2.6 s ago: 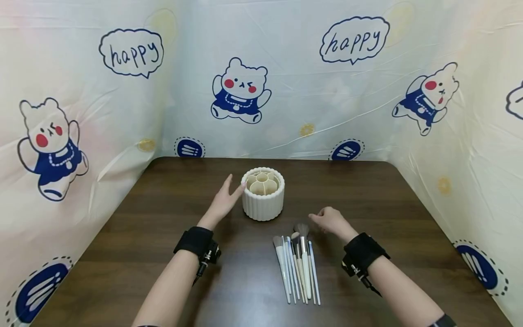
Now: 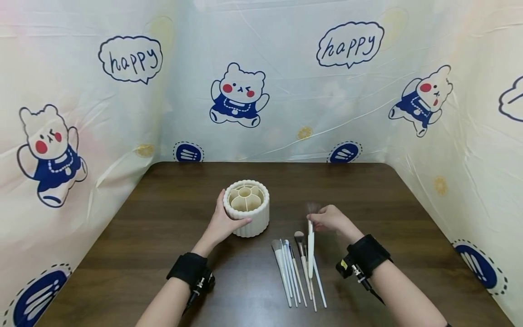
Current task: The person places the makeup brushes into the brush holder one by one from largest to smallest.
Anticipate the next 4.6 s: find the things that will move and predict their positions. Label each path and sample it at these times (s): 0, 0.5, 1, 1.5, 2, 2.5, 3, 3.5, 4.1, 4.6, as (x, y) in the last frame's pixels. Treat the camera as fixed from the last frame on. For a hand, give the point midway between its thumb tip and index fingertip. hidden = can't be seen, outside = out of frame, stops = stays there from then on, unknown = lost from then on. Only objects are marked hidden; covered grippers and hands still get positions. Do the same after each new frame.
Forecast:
cream ribbed brush holder: hidden (239, 215) (233, 224) (231, 236) (230, 241) stops
large dark-bristled powder brush: (311, 240) (308, 210) (300, 187) (269, 179) (236, 203) (231, 215) (228, 217) (229, 216) (226, 220) (226, 220)
right hand: (303, 223) (305, 193) (298, 175) (267, 170) (227, 200) (219, 219) (218, 222) (226, 221) (266, 218) (297, 239)

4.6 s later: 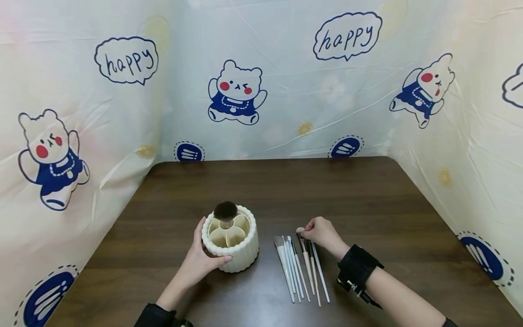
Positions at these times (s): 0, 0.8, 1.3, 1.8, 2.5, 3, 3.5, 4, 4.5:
medium tan-bristled brush with dark ferrule: (307, 262) (303, 260) (304, 258) (303, 237) (272, 186) (245, 187) (239, 198) (242, 203) (242, 202)
right hand: (297, 235) (293, 243) (296, 239) (297, 220) (266, 171) (239, 175) (230, 199) (234, 207) (233, 208)

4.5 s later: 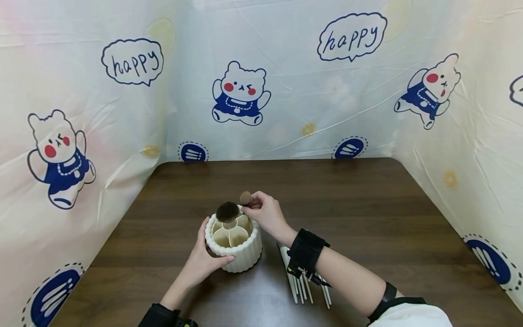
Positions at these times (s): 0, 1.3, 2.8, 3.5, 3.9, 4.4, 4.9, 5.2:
medium gray-bristled brush: (289, 274) (289, 274) (286, 269) (284, 235) (277, 197) (256, 209) (254, 214) (253, 216)
right hand: (237, 208) (268, 225) (271, 252) (275, 221) (272, 185) (249, 202) (245, 214) (244, 216)

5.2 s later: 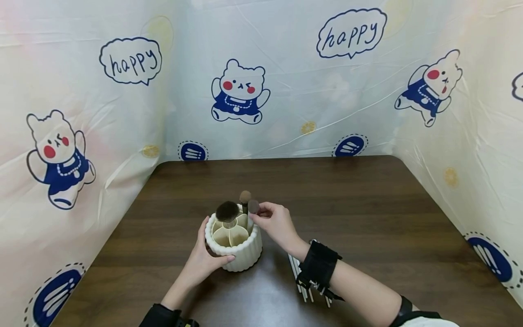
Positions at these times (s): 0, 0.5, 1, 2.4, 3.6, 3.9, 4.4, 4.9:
medium gray-bristled brush: (252, 215) (249, 217) (251, 218) (233, 196) stops
left hand: (212, 236) (212, 236) (212, 236) (201, 218) (202, 213) (202, 216) (199, 219) (203, 211)
right hand: (243, 215) (241, 220) (245, 218) (244, 247) (241, 248) (243, 245) (247, 236) (244, 250)

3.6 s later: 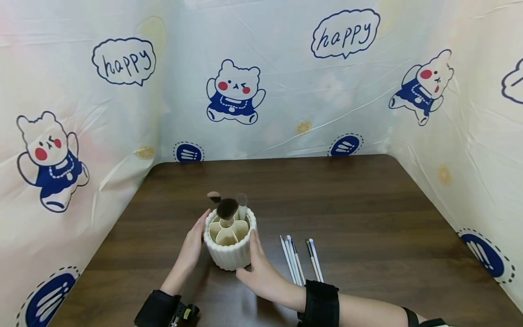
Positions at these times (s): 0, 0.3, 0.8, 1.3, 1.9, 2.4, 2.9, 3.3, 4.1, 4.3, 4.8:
left hand: (198, 214) (198, 217) (195, 220) (199, 212) (199, 220) (199, 217) (199, 220) (200, 223) (199, 225) (203, 227) (203, 230)
right hand: (237, 249) (240, 245) (243, 237) (241, 250) (244, 245) (243, 248) (241, 248) (243, 246) (245, 244) (246, 243) (247, 240)

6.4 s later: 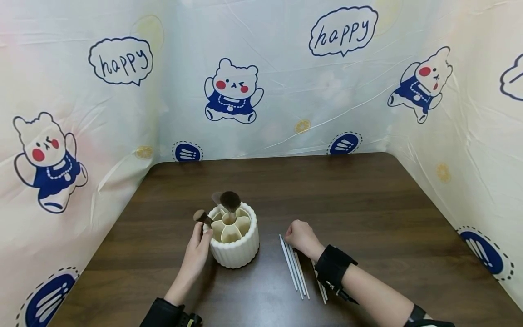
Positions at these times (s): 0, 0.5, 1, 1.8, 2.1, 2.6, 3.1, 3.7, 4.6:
thin white makeup brush: (294, 268) (294, 268) (293, 268) (289, 263) (287, 254) (279, 215) (265, 190) (253, 199) (245, 206)
right hand: (284, 241) (282, 240) (278, 239) (276, 239) (276, 228) (271, 189) (267, 168) (249, 185) (239, 203)

